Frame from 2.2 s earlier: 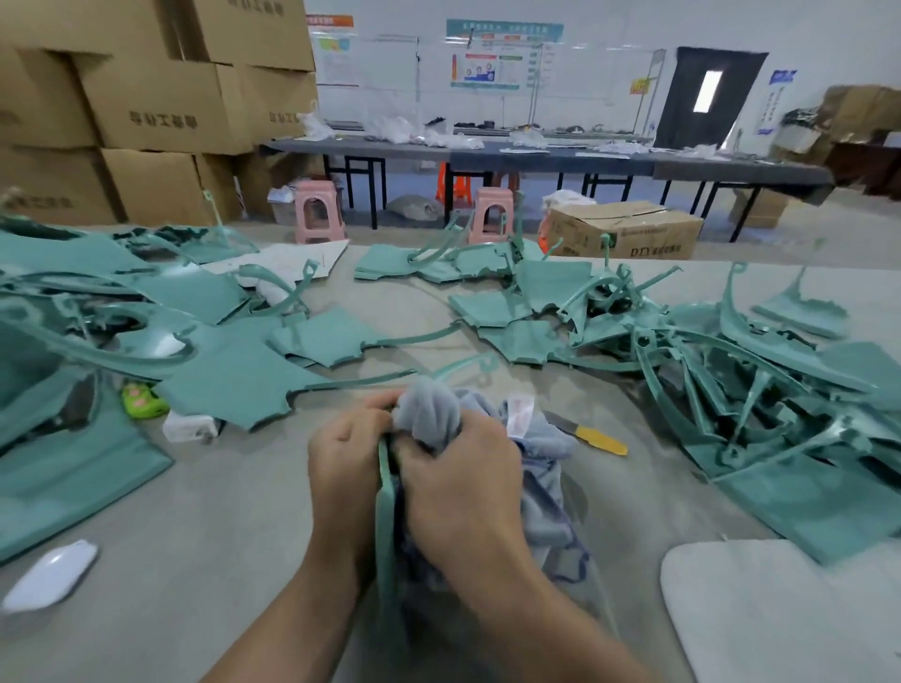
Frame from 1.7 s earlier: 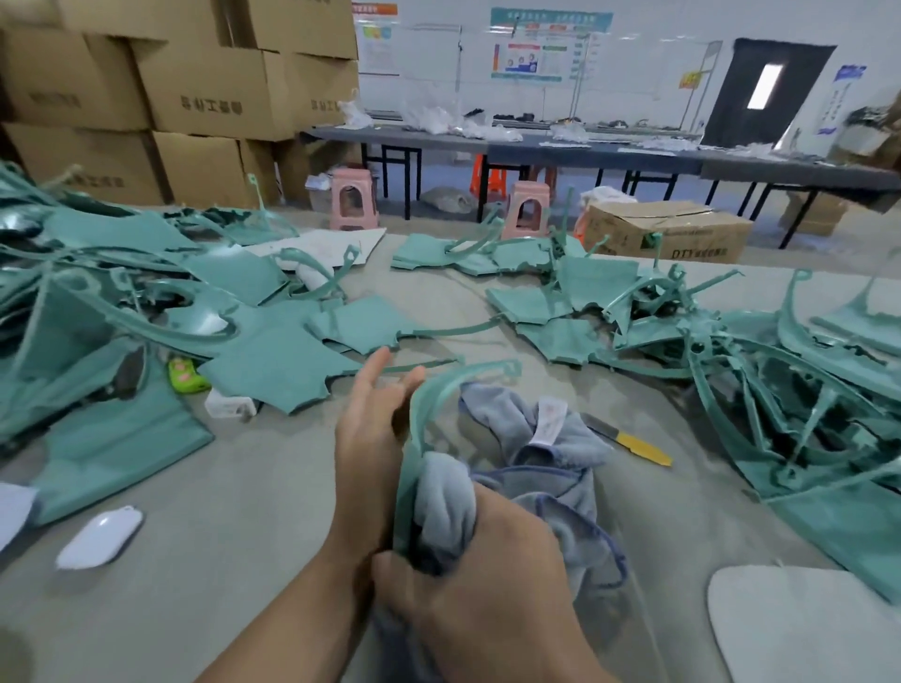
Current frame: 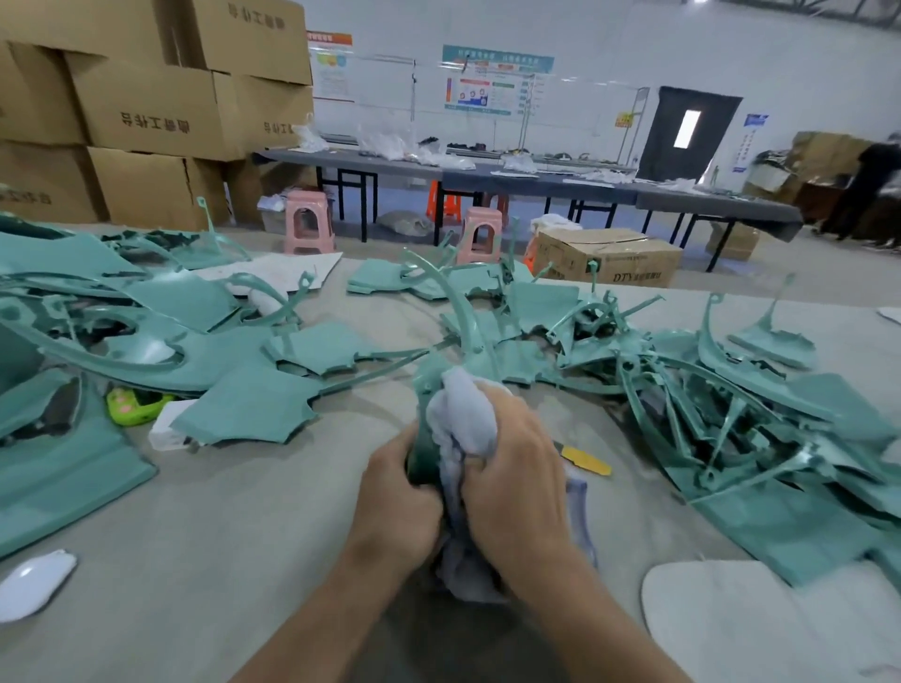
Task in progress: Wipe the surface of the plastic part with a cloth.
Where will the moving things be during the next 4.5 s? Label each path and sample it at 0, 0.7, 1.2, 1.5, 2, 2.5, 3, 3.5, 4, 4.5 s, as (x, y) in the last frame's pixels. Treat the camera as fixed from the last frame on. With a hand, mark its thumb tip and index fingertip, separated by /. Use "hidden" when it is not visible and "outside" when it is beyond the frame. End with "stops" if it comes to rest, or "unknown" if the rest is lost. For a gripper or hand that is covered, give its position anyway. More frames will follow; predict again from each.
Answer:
green plastic part with long curved arm: (429, 401) (428, 430) (424, 423) (405, 394) (475, 411) (371, 419) (477, 411) (522, 382) (574, 404) outside
blue-grey cloth: (465, 472) (492, 428) (487, 491) (515, 494) (506, 543) stops
left hand: (441, 473)/(460, 456) (396, 495)/(419, 483) (389, 500)/(413, 457) (376, 464)/(395, 419) (445, 458)/(410, 371) (354, 415)/(359, 392) (452, 457)/(420, 370) (476, 477)/(518, 400) (664, 536)/(603, 412) (747, 633)/(775, 556)
right hand: (466, 440)/(454, 412) (514, 343)/(522, 369) (518, 459)/(524, 474) (506, 437)/(578, 343) (464, 458)/(453, 441) (471, 448)/(476, 426) (509, 435)/(491, 421) (460, 434)/(469, 402) (602, 455)/(564, 444) outside/(788, 664)

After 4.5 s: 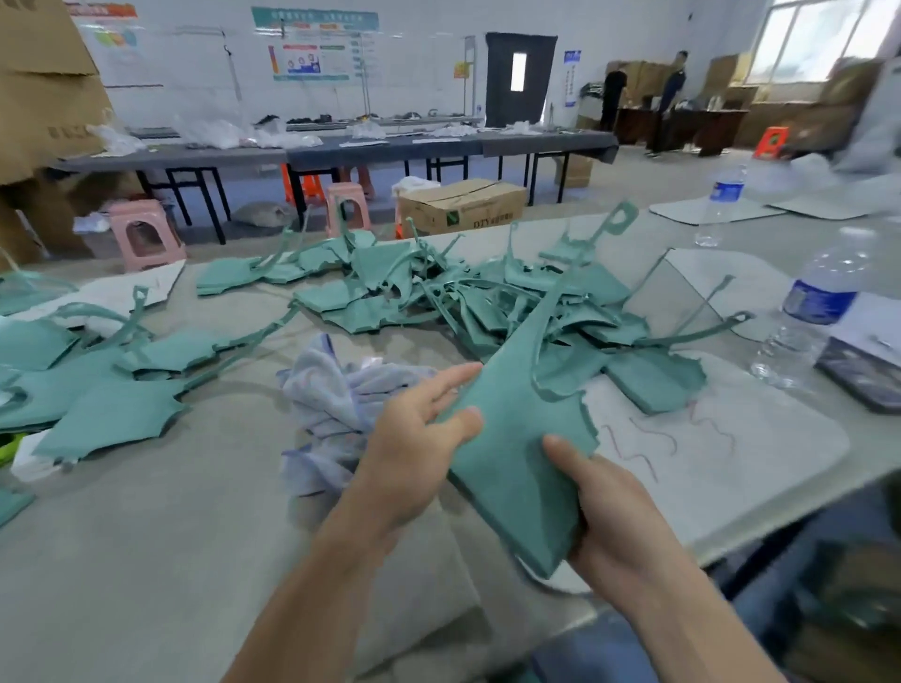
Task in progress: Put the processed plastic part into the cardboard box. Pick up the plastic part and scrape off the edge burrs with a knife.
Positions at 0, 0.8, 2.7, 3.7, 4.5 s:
green plastic part with long curved arm: (518, 451) outside hidden hidden hidden
green plastic part with long curved arm: (115, 414) (115, 414) (115, 414) (198, 331) (184, 366)
blue-grey cloth: (335, 415) (335, 415) (335, 415) (335, 415) (314, 392)
left hand: (477, 422)/(486, 376) outside (369, 336)/(331, 279) (186, 385)/(87, 342) (181, 376)/(200, 372)
right hand: (538, 443)/(515, 435) outside (400, 401)/(373, 400) (265, 349)/(253, 350) (312, 416)/(303, 345)

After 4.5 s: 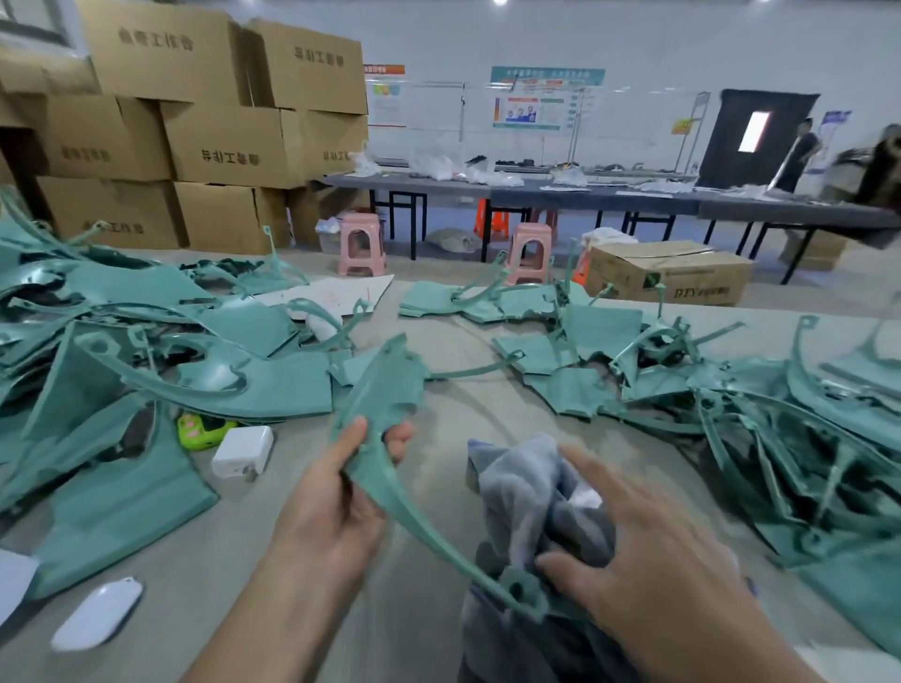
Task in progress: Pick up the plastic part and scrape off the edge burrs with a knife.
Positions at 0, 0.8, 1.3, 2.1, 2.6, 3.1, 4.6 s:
green plastic part with long curved arm: (377, 415) (451, 448) (483, 512) (440, 547) (569, 606) (479, 469) (501, 499)
blue-grey cloth: (542, 535) (524, 446) (501, 444) stops
yellow-handled knife: hidden hidden (646, 501) (543, 459) (632, 462) (608, 462) (557, 488)
left hand: (370, 423)/(389, 423) (404, 472)/(419, 478) (455, 503)/(466, 512) (404, 505)/(400, 479) (507, 653)/(564, 532) (447, 480)/(426, 517) (471, 516)/(487, 523)
right hand: (520, 557)/(527, 441) (572, 446)/(558, 422) (664, 507)/(671, 527) (525, 475)/(527, 490) (620, 478)/(615, 491) (608, 477)/(604, 498) (556, 485)/(571, 517)

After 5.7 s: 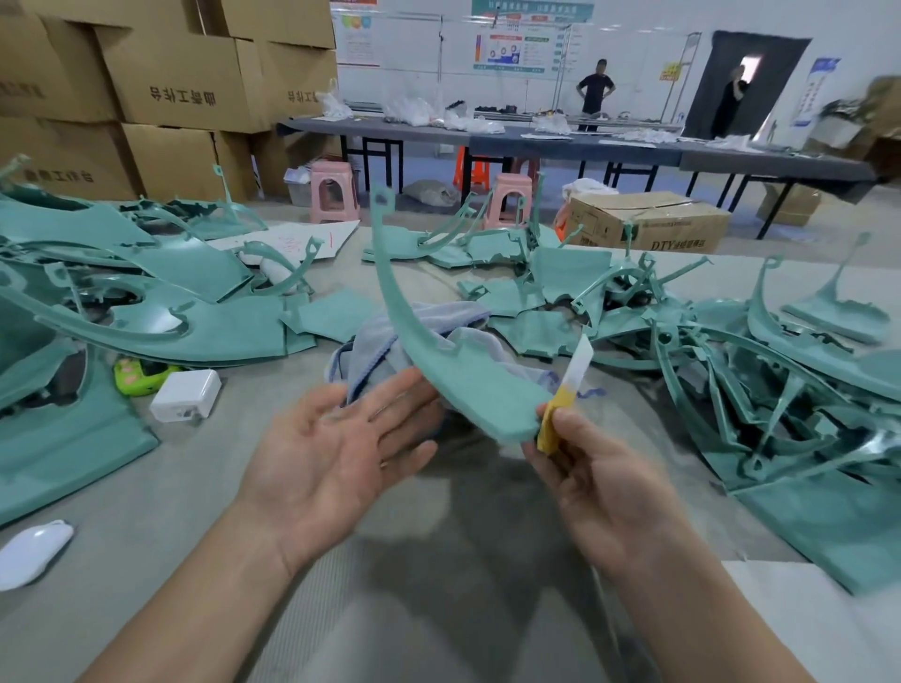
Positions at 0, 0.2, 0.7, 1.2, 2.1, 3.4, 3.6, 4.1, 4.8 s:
green plastic part with long curved arm: (472, 383) (440, 417) (433, 398) (432, 401) (410, 402) (448, 405) (448, 399) (451, 415) (453, 426)
yellow-handled knife: (565, 394) (514, 410) (429, 464) (429, 453) (502, 409) (550, 414) (552, 413) (523, 381) (495, 424)
left hand: (363, 376)/(424, 373) (426, 424)/(440, 419) (414, 416)/(423, 415) (405, 414)/(405, 417) (390, 415)/(384, 419) (404, 440)/(431, 435) (413, 441)/(442, 437) (409, 454)/(437, 417) (402, 457)/(439, 421)
right hand: (547, 413)/(534, 411) (505, 440)/(487, 439) (437, 479)/(439, 489) (440, 464)/(456, 470) (504, 426)/(503, 440) (538, 421)/(524, 419) (543, 427)/(523, 427) (535, 407)/(524, 442) (523, 431)/(532, 462)

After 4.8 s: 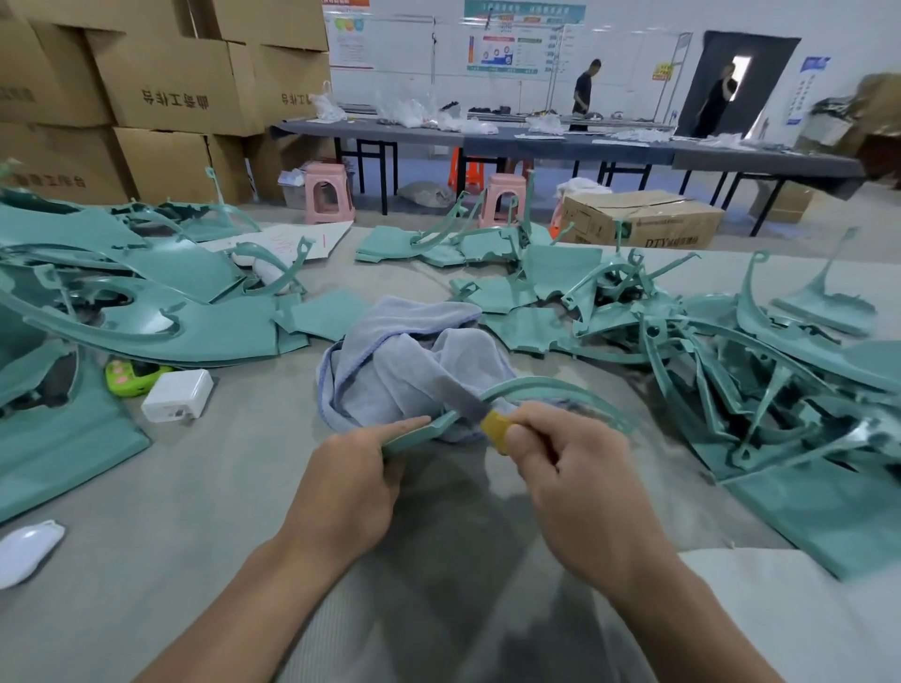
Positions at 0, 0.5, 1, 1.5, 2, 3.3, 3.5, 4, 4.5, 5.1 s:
green plastic part with long curved arm: (445, 421) (445, 420) (445, 424) (447, 422) (436, 429) (441, 421) (444, 422) (439, 396) (413, 374) (436, 434)
yellow-handled knife: (484, 417) (563, 395) (592, 395) (535, 397) (472, 421) (504, 397) (593, 409) (636, 410) (633, 437) (628, 483)
left hand: (394, 453)/(430, 417) (393, 447)/(431, 414) (390, 450)/(426, 418) (392, 451)/(432, 414) (390, 458)/(430, 419) (386, 462)/(420, 447) (393, 454)/(429, 430) (405, 434)/(382, 463) (396, 427)/(380, 451) (422, 447)/(452, 406)
right hand: (512, 423)/(521, 454) (582, 398)/(579, 430) (613, 397)/(604, 433) (554, 402)/(550, 432) (494, 427)/(508, 462) (516, 410)/(526, 452) (608, 414)/(601, 450) (666, 430)/(655, 467) (554, 377)/(553, 337) (479, 435)/(459, 419)

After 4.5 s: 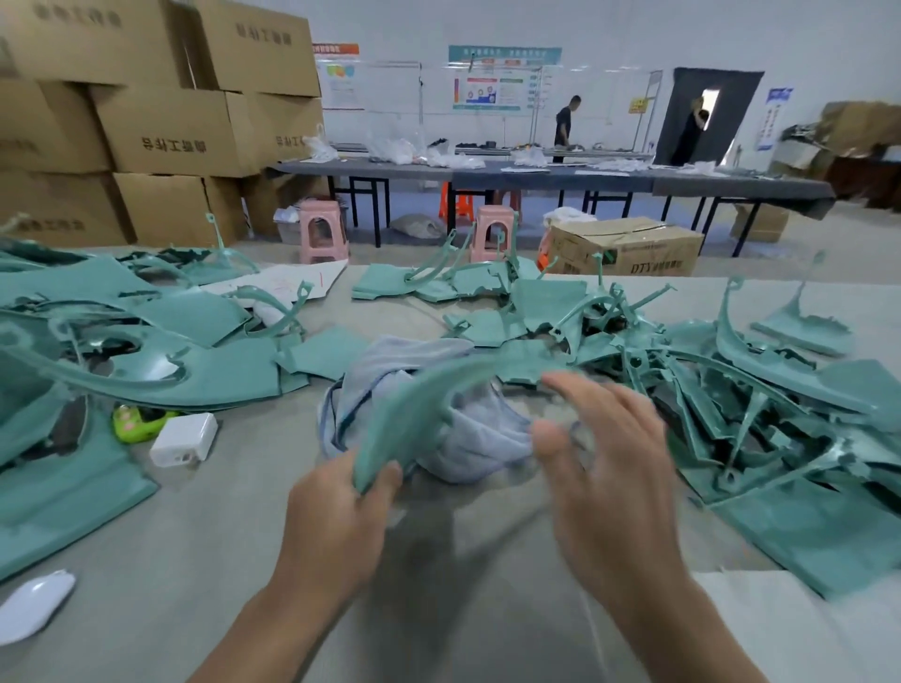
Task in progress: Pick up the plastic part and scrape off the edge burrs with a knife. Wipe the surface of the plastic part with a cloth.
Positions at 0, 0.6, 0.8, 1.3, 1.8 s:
green plastic part with long curved arm: (411, 413) (434, 472) (444, 461) (397, 451) (284, 377)
yellow-handled knife: (620, 466) (615, 512) (612, 532) hidden hidden
left hand: (396, 465)/(382, 488) (421, 484)/(448, 443) (411, 478)/(443, 442) (385, 467)/(407, 440) (283, 422)/(273, 398)
right hand: (540, 414)/(539, 376) (475, 471)/(455, 457) (493, 449)/(476, 429) (432, 441)/(403, 443) (489, 362)/(486, 358)

